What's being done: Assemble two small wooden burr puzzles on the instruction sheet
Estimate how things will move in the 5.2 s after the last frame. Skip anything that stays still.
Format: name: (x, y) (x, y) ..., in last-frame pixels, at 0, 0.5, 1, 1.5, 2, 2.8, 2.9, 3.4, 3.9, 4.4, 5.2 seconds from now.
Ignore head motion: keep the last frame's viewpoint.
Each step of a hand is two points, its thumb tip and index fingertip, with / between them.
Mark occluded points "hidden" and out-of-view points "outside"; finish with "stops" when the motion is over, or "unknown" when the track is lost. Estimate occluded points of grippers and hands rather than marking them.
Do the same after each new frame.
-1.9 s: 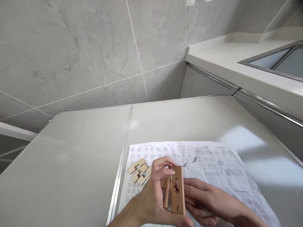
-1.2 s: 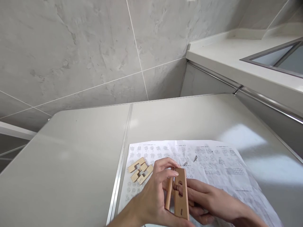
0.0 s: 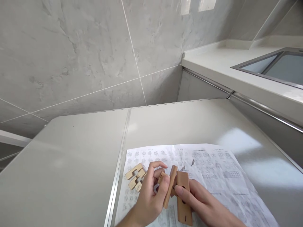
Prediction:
brown slotted wooden plate marked 1: (184, 197) (182, 196) (180, 195) (184, 186) (196, 166) (187, 183) (188, 184) (194, 188) (187, 193) (182, 193) (182, 197)
crossed pair of brown wooden plates: (169, 187) (170, 187) (170, 190) (171, 186) (180, 182) (193, 190) (195, 191) (199, 195) (190, 188) (187, 189) (187, 192)
left hand: (166, 174)/(168, 171) (167, 176)/(170, 172) (169, 178)/(171, 172) (166, 174)/(168, 169) (171, 179)/(172, 172) (177, 184)/(180, 188) (176, 185)/(180, 188) (173, 188)/(181, 195) (175, 184)/(179, 184) (192, 221)/(179, 181) (195, 225)/(180, 175)
right hand: (174, 185)/(184, 203) (174, 185)/(185, 202) (173, 184)/(186, 205) (178, 174)/(186, 198) (195, 154)/(186, 157) (187, 160)/(183, 166) (187, 160)/(183, 166) (187, 163)/(185, 169) (183, 170)/(181, 174) (181, 170)/(182, 174) (178, 174)/(178, 176)

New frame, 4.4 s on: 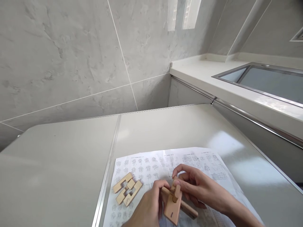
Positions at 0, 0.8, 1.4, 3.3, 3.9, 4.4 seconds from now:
brown slotted wooden plate marked 1: (173, 204) (174, 209) (173, 214) hidden (203, 151) (203, 151)
crossed pair of brown wooden plates: (178, 199) (179, 202) (179, 210) hidden (202, 152) (202, 152)
left hand: outside/(172, 191) outside/(173, 183) (166, 193)/(168, 201) (170, 193)/(171, 200) (173, 206)/(176, 211) (117, 191)/(125, 185)
right hand: (172, 178)/(173, 183) (169, 182)/(170, 185) (173, 195)/(173, 198) unknown

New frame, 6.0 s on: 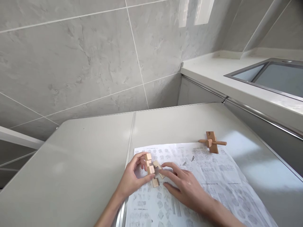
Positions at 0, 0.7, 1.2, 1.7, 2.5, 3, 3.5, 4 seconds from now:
pale notched wooden block: (150, 164) (153, 160) (166, 174) (167, 176) (170, 180) stops
pale notched wooden block marked 2: (159, 170) (171, 169) (170, 172) (170, 175) (168, 173) (169, 173) stops
left hand: (153, 174)/(148, 155) (158, 167)/(151, 151) (168, 184)/(165, 166) (172, 184)/(168, 167) (178, 198)/(168, 169) stops
right hand: (168, 181)/(158, 172) (170, 178)/(167, 167) (170, 183)/(172, 162) (169, 187)/(172, 165) (173, 175)/(168, 172) (173, 175)/(169, 175) stops

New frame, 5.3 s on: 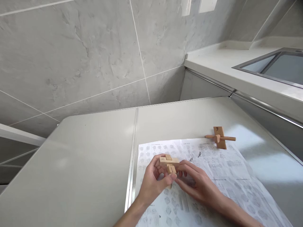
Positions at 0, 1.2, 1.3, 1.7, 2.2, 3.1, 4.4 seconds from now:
pale notched wooden block: (170, 166) (163, 158) (165, 161) (171, 164) (176, 170) (177, 176) (202, 137)
pale notched wooden block: hidden (180, 167) (181, 165) (182, 164) (181, 168) (175, 174) (203, 138)
pale notched wooden block marked 2: (169, 161) (161, 153) (163, 155) (169, 159) (171, 165) (181, 175) (203, 140)
left hand: (175, 173)/(168, 157) (172, 167)/(160, 150) (173, 169)/(161, 150) (179, 174)/(168, 154) (181, 180)/(175, 159) (185, 198)/(178, 163) (173, 168)/(174, 170)
right hand: (178, 178)/(175, 176) (181, 168)/(177, 166) (181, 167)/(178, 165) (184, 166)/(178, 160) (185, 171)/(177, 165) (183, 170)/(188, 187) (205, 140)/(203, 144)

